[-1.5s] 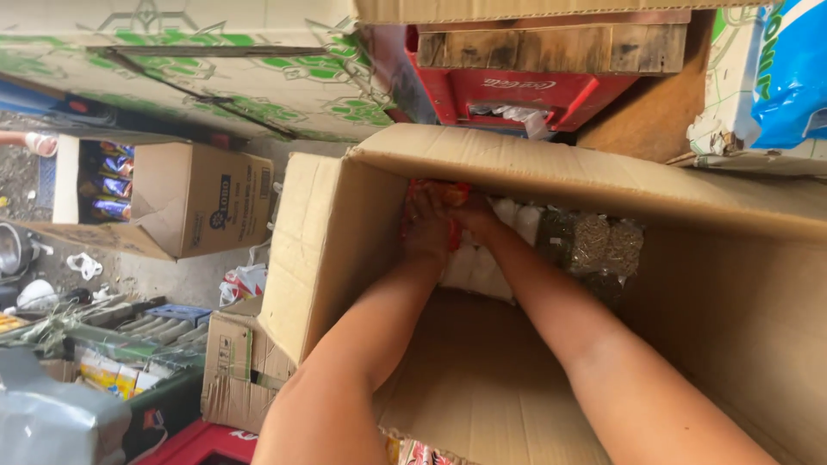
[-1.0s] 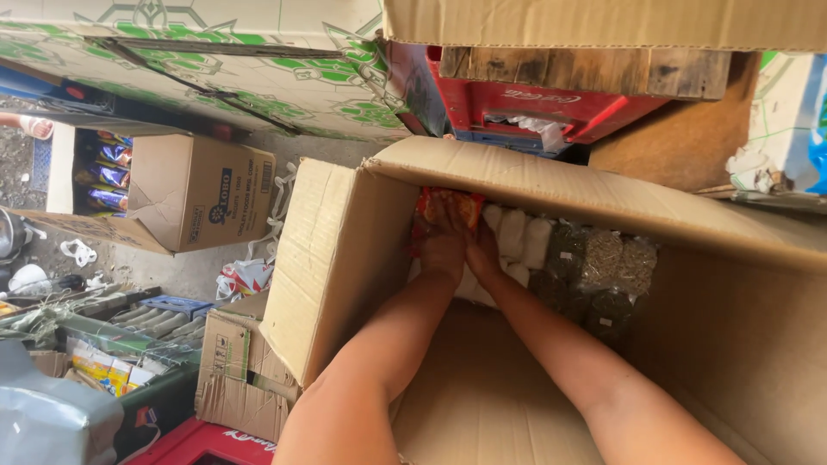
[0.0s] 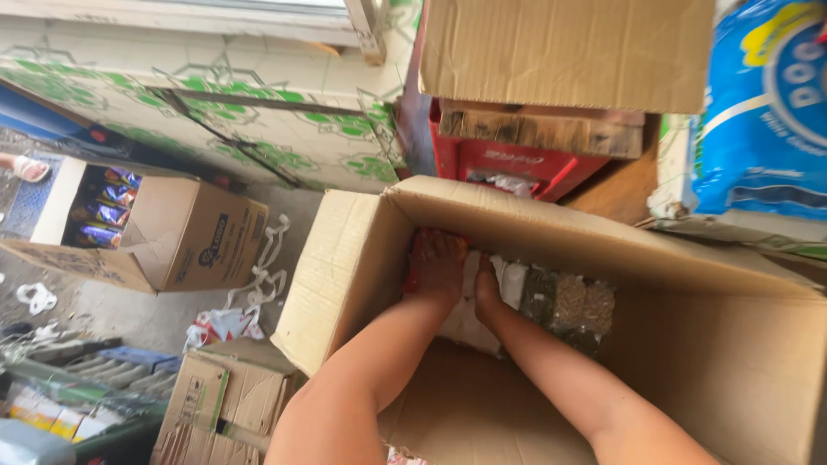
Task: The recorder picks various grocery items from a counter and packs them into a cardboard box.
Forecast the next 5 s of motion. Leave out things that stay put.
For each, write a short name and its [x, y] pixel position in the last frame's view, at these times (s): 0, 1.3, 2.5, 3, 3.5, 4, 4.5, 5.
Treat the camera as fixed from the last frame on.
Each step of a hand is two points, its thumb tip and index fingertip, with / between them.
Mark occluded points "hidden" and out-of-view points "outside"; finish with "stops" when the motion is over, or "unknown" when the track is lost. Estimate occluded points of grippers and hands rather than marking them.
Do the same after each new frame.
red instant noodle packet: [433, 258] [489, 360] stops
left hand: [454, 265]/[446, 234] outside outside outside outside outside outside outside
right hand: [484, 251]/[474, 248] outside outside outside outside outside outside unknown

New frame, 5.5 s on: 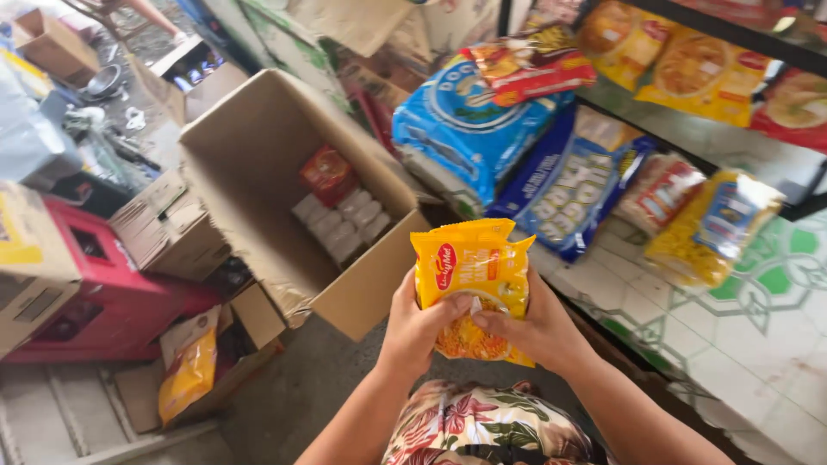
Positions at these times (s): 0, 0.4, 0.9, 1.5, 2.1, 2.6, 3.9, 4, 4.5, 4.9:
stack of yellow noodle packets: [473, 287] [274, 281] [202, 187] [246, 77] [353, 74] [390, 131] [395, 137] stops
left hand: [464, 299]/[454, 259] [267, 290]/[265, 255] [185, 197]/[187, 177] [214, 62]/[249, 67] [345, 62]/[345, 63] [365, 83]/[373, 80] [385, 158]/[386, 141] [375, 166]/[387, 140] [382, 154]/[396, 136] [381, 159]/[395, 141]
right hand: [480, 316]/[487, 259] [285, 304]/[294, 251] [229, 213]/[244, 179] [258, 87]/[274, 80] [362, 85]/[365, 83] [403, 157]/[410, 157] [399, 154]/[406, 154] [400, 156]/[408, 154] [404, 158]/[414, 158] [402, 169]/[409, 163]

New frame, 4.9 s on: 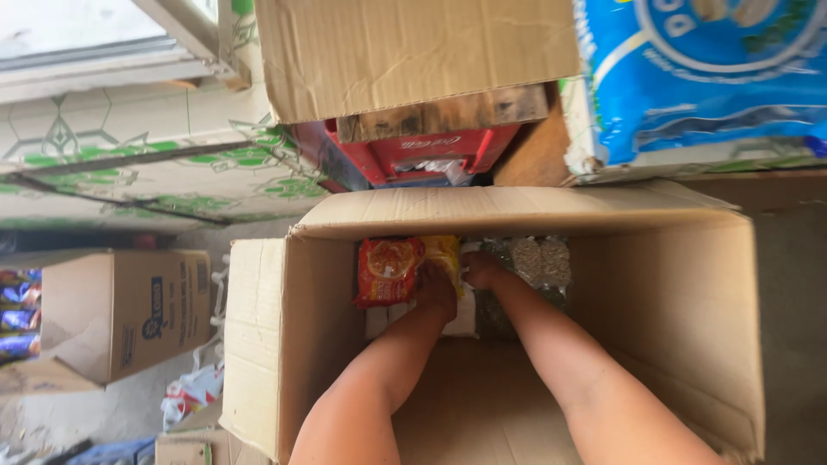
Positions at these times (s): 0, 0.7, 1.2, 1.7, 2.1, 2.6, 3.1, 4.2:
stack of yellow noodle packets: [441, 260] [498, 326] stops
left hand: [446, 294]/[434, 263] [572, 386]/[565, 355] outside outside outside outside outside outside
right hand: [463, 277]/[457, 264] [601, 380]/[575, 348] outside outside outside outside outside outside

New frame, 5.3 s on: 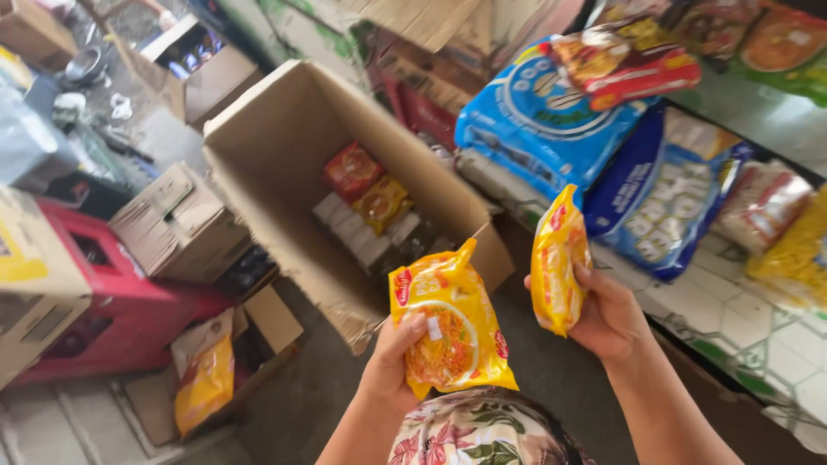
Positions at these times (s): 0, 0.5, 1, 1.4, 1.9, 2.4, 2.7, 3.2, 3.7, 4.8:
yellow Lucky Me noodle packet: [560, 262] [428, 168] [343, 116] [404, 158] [405, 145] [421, 144] [429, 159] [442, 183] [442, 180] [421, 185]
yellow Lucky Me noodle packet: [446, 325] [192, 245] [177, 149] [193, 47] outside [297, 13] [385, 104] [410, 128] [414, 136] [394, 152]
left hand: [423, 321]/[442, 288] [210, 260]/[233, 238] [195, 174]/[213, 161] [213, 87]/[218, 73] [267, 36]/[274, 23] [318, 57]/[329, 48] [399, 129]/[406, 129] [397, 167]/[424, 147] [400, 160]/[424, 159] [387, 190]/[406, 182]
right hand: [584, 272]/[551, 255] [462, 190]/[454, 169] [361, 124]/[365, 112] [403, 165]/[415, 154] [407, 150]/[418, 146] [406, 150]/[435, 152] [431, 137]/[426, 146] [442, 189]/[451, 188] [439, 185]/[461, 188] [419, 180]/[425, 179]

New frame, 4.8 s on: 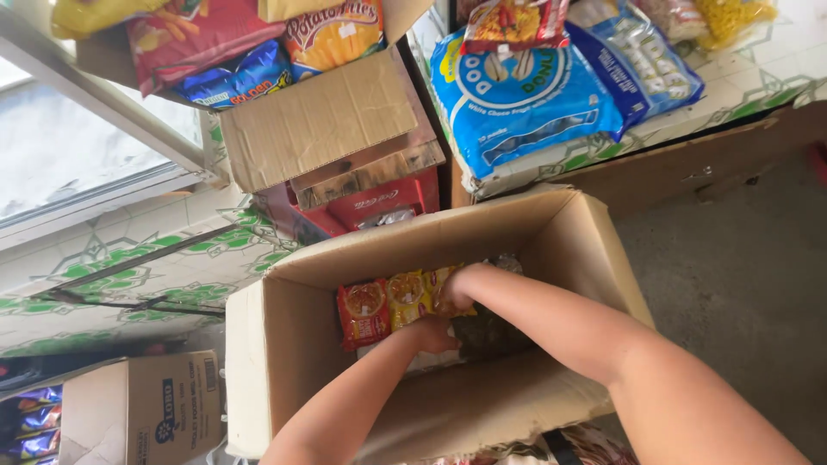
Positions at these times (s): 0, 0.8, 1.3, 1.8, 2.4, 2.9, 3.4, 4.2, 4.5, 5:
dark red Xtra Big noodle packet: [514, 21] [514, 21] [514, 21] [514, 21] [527, 59] [520, 74] [656, 11] [743, 85] [752, 81] [773, 111]
yellow-orange Xtra Big noodle packet: hidden outside outside outside outside outside outside outside outside [754, 53]
left hand: [460, 347]/[451, 323] [757, 349]/[741, 305] [735, 256]/[728, 222] [747, 121]/[732, 92] [692, 93]/[668, 85] [646, 105]/[605, 98] [614, 110]/[634, 86] [708, 115]/[680, 115] [713, 112]/[686, 112] [764, 133]/[679, 131]
right hand: [463, 308]/[458, 301] [815, 377]/[775, 348] [732, 242]/[708, 228] [674, 30]/[664, 20] [539, 38]/[531, 47] [530, 57]/[519, 59] outside outside [569, 13]/outside [761, 71]/[721, 60]

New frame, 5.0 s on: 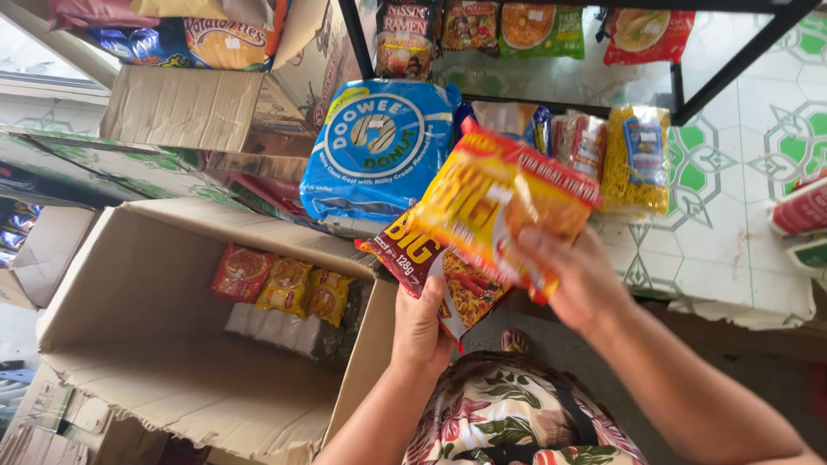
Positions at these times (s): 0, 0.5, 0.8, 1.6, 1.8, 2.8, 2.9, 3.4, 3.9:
dark red Xtra Big noodle packet: [439, 269] [328, 392] outside outside outside [172, 223] [188, 220] [236, 231] [250, 244]
yellow-orange Xtra Big noodle packet: [507, 211] [413, 423] outside [91, 395] [80, 323] [337, 272] [340, 269] [379, 302] [379, 285]
left hand: [434, 283]/[437, 239] [377, 457]/[373, 367] outside/[369, 439] [30, 435]/[52, 399] outside [196, 237]/[206, 213] [209, 237]/[221, 211] [245, 244]/[252, 227] [258, 256]/[269, 236]
right hand: [531, 234]/[530, 202] [535, 368]/[497, 297] outside/[423, 384] [161, 371]/[170, 331] [142, 304]/[143, 261] [341, 280]/[347, 270] [349, 283]/[356, 274] [390, 307]/[396, 309] [389, 293]/[400, 291]

